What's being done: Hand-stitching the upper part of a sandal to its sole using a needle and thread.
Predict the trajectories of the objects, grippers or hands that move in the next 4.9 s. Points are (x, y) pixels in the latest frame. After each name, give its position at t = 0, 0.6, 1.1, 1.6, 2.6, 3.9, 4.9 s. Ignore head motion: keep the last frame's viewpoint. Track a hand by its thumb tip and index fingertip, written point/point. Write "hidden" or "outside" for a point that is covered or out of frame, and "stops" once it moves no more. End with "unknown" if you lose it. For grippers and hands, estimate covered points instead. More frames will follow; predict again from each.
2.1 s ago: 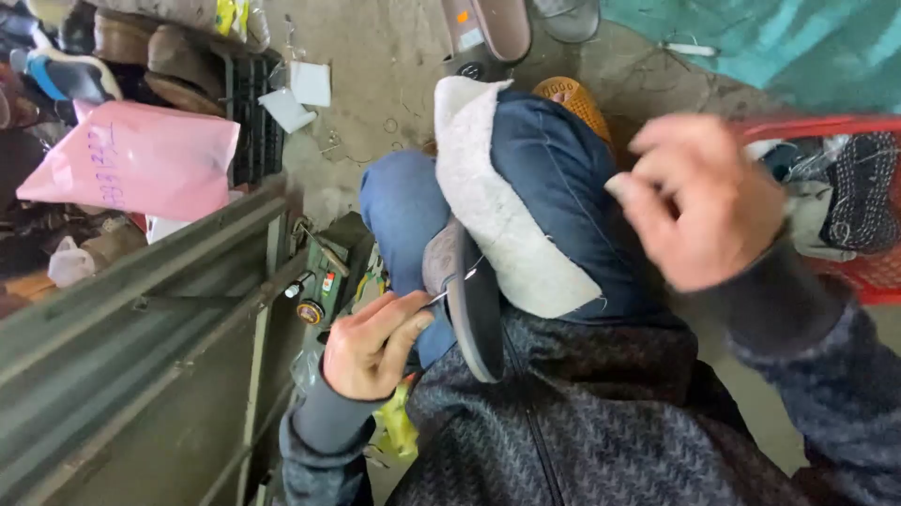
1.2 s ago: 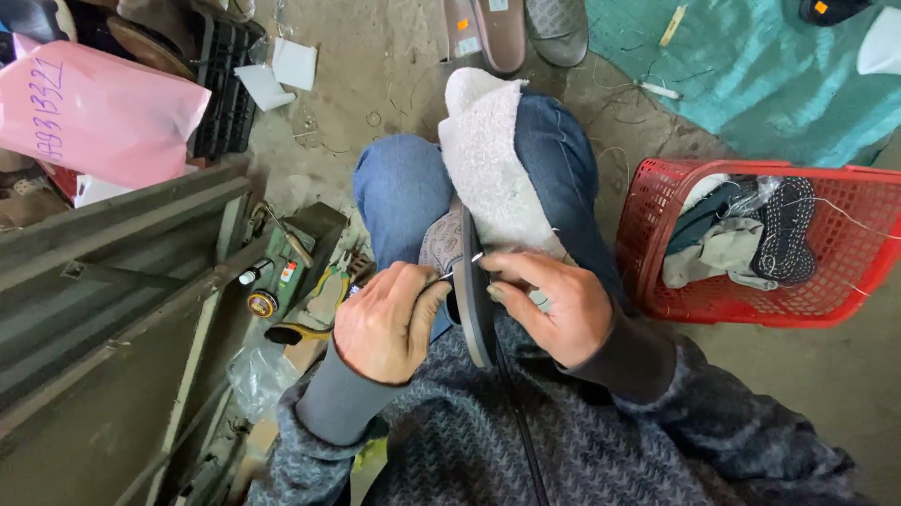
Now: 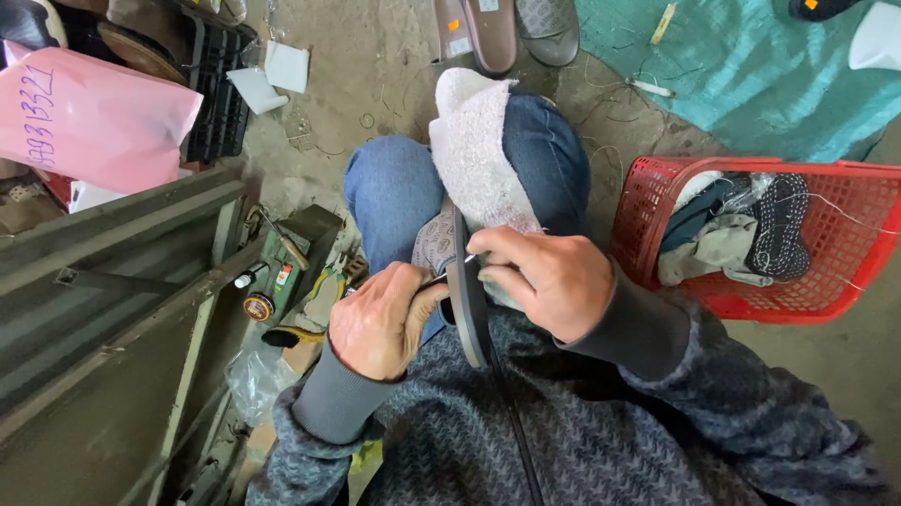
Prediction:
grey-brown slide sandal: (462, 281) (447, 295) (447, 295) (450, 298) (454, 290) (455, 286) (473, 271)
wooden-handled stitching awl: (429, 282) (355, 351) (372, 349) (381, 354) (389, 361) (416, 355) (430, 318)
dark sewing thread: (480, 256) (450, 271) (496, 347) (472, 290) (480, 282) (483, 280) hidden
left hand: (445, 289)/(422, 292) (384, 357)/(331, 389) (407, 343)/(366, 377) (391, 350)/(379, 370) (416, 338)/(416, 338) (435, 334)/(436, 341) (463, 305)/(463, 314)
right hand: (486, 268)/(468, 246) (485, 264)/(471, 252) (533, 365)/(508, 367) (451, 394)/(459, 282) (466, 381)/(472, 274) (468, 384)/(475, 273) (490, 347)/(509, 263)

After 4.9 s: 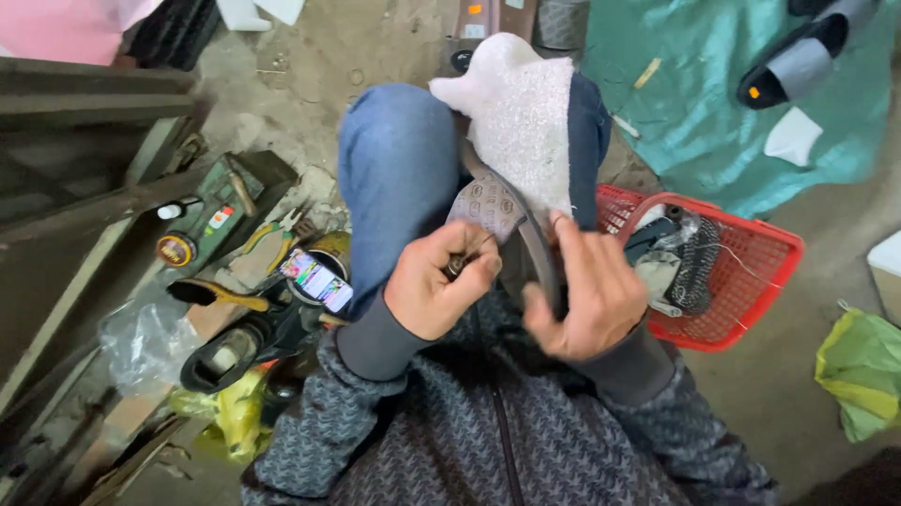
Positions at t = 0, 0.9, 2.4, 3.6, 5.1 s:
grey-brown slide sandal: (507, 225) (542, 218) (548, 208) (561, 217) (547, 208)
wooden-handled stitching awl: (456, 263) (482, 240) hidden hidden (505, 218)
left hand: (496, 255)/(492, 265) (518, 227)/(521, 223) (500, 261)/(533, 221) (499, 198)/(516, 201) (471, 243)/(504, 219)
right hand: (530, 295)/(557, 218) (573, 236)/(594, 282) (601, 210)/(628, 259) (608, 210)/(627, 257) (557, 248)/(560, 219)

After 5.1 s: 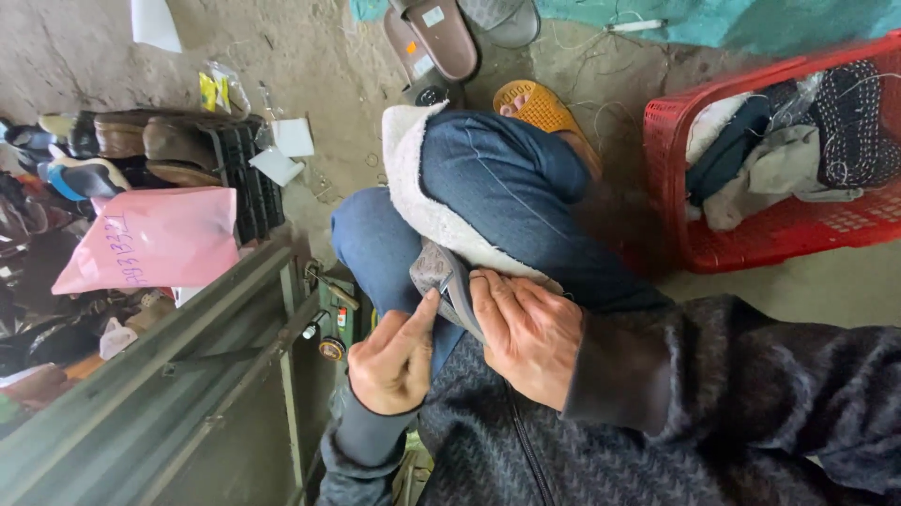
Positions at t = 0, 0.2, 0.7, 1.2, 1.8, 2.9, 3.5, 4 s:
grey-brown slide sandal: (448, 281) (442, 295) (442, 285) (427, 291) (435, 310) (434, 316) (409, 330) (428, 332)
wooden-handled stitching awl: (438, 291) (424, 312) hidden hidden (400, 325) (401, 328) (396, 348) (384, 359)
left hand: (418, 328)/(430, 298) (412, 352)/(418, 314) (410, 332)/(431, 302) (410, 319)/(420, 293) (403, 330)/(409, 325) (419, 329)/(405, 328) (415, 338)/(387, 376) (391, 369)/(397, 349)
right hand: (484, 305)/(474, 277) (479, 343)/(459, 295) (477, 311)/(464, 277) (456, 334)/(443, 289) (438, 296)/(428, 261) (444, 288)/(419, 270) (428, 294)/(403, 268) (454, 394)/(397, 309)

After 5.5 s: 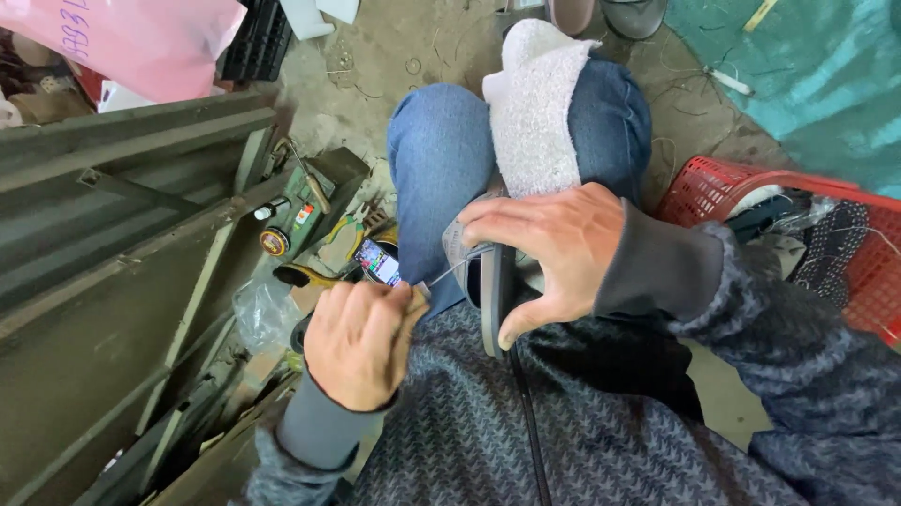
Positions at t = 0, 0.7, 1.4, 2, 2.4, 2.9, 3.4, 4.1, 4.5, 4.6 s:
grey-brown slide sandal: (487, 274) (480, 278) (486, 277) (484, 281) (476, 273) (415, 259) (415, 259) (415, 259) (477, 275) (481, 273)
wooden-handled stitching awl: (420, 291) (415, 292) (447, 279) (397, 334) (373, 335) (418, 314) (424, 306) (371, 311) (384, 278) (392, 252)
dark sewing thread: (462, 263) (457, 267) (453, 277) (451, 285) (445, 288) (528, 235) (520, 240) (495, 255) hidden hidden
left hand: (418, 304)/(399, 301) (407, 305)/(411, 289) (474, 286)/(426, 296) (431, 352)/(399, 354) (402, 344)/(368, 353) (419, 330)/(418, 348) (434, 325)/(436, 288) (391, 313)/(397, 306) (417, 265)/(419, 258) (423, 241)/(428, 221)
right hand: (498, 351)/(469, 235) (495, 351)/(465, 241) (497, 348)/(462, 244) (494, 346)/(463, 244) (517, 311)/(487, 235) (414, 332)/(405, 305) (430, 291)/(419, 291) (512, 275)/(494, 217) (532, 277)/(515, 243) (545, 268)/(522, 245)

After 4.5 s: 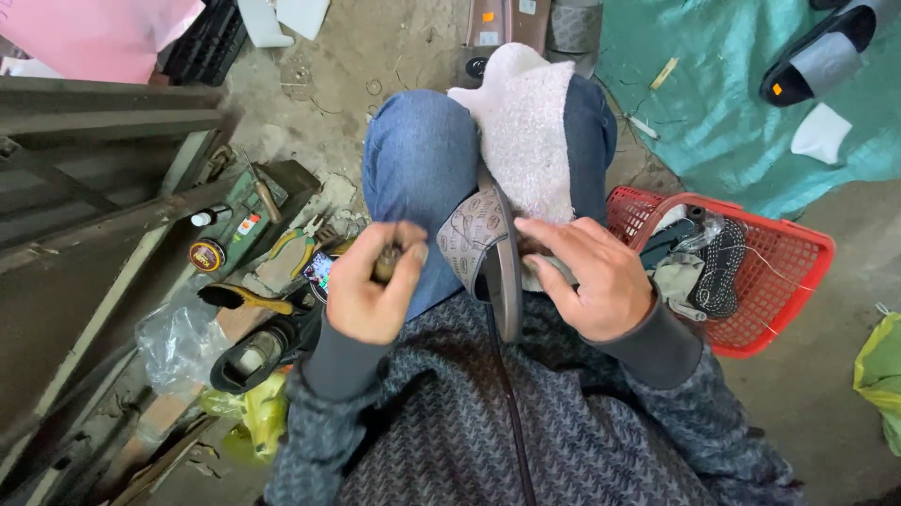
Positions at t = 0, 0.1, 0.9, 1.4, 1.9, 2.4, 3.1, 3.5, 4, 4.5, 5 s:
grey-brown slide sandal: (489, 250) (490, 250) (500, 248) (506, 251) (515, 253) (512, 254) (500, 257) (496, 253) (567, 241) (570, 220) (557, 226)
wooden-handled stitching awl: (389, 259) (393, 236) (451, 292) (459, 324) (432, 269) (450, 291) (445, 305) (427, 268) (458, 225) (483, 236) (472, 220)
dark sewing thread: hidden hidden hidden (495, 291) hidden hidden (606, 272) hidden hidden hidden hidden
left hand: (422, 246)/(426, 239) (425, 225)/(432, 204) (481, 268)/(484, 237) (490, 318)/(492, 323) (465, 252)/(463, 238) (481, 268)/(481, 261) (482, 293)/(466, 264) (462, 259)/(433, 205) (499, 224)/(494, 180) (528, 235)/(514, 204) (503, 200)/(503, 211)
right hand: (535, 255)/(519, 223) (546, 246)/(524, 227) (501, 358)/(539, 234) (512, 299)/(528, 231) (512, 302)/(528, 234) (514, 302)/(529, 233) (707, 288)/(701, 311) (497, 363)/(552, 249) (602, 262)/(593, 257) (596, 252)/(606, 269) (573, 261)/(604, 286)

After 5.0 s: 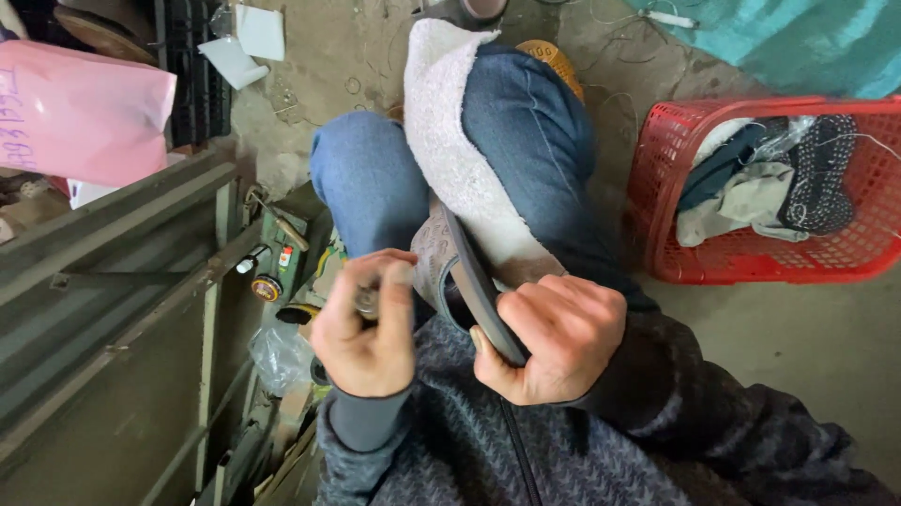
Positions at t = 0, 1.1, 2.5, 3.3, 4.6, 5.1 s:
grey-brown slide sandal: (465, 278) (381, 301) (409, 273) (463, 261) (464, 266) (433, 305)
wooden-handled stitching awl: (366, 299) (353, 429) hidden (275, 271) hidden hidden
dark sewing thread: hidden hidden (405, 285) (442, 305) hidden hidden
orange lighter: (284, 257) (284, 257) (283, 260) (283, 272) (339, 288) (330, 336)
left hand: (397, 266)/(406, 273) (378, 412)/(351, 368) (292, 269)/(282, 262) (288, 270)/(279, 278) (367, 293)/(364, 256) (373, 328)/(356, 299)
right hand: (479, 324)/(529, 337) (362, 434)/(389, 397) (425, 327)/(430, 297) (465, 320)/(460, 287) (530, 294)/(551, 277) (425, 326)/(444, 331)

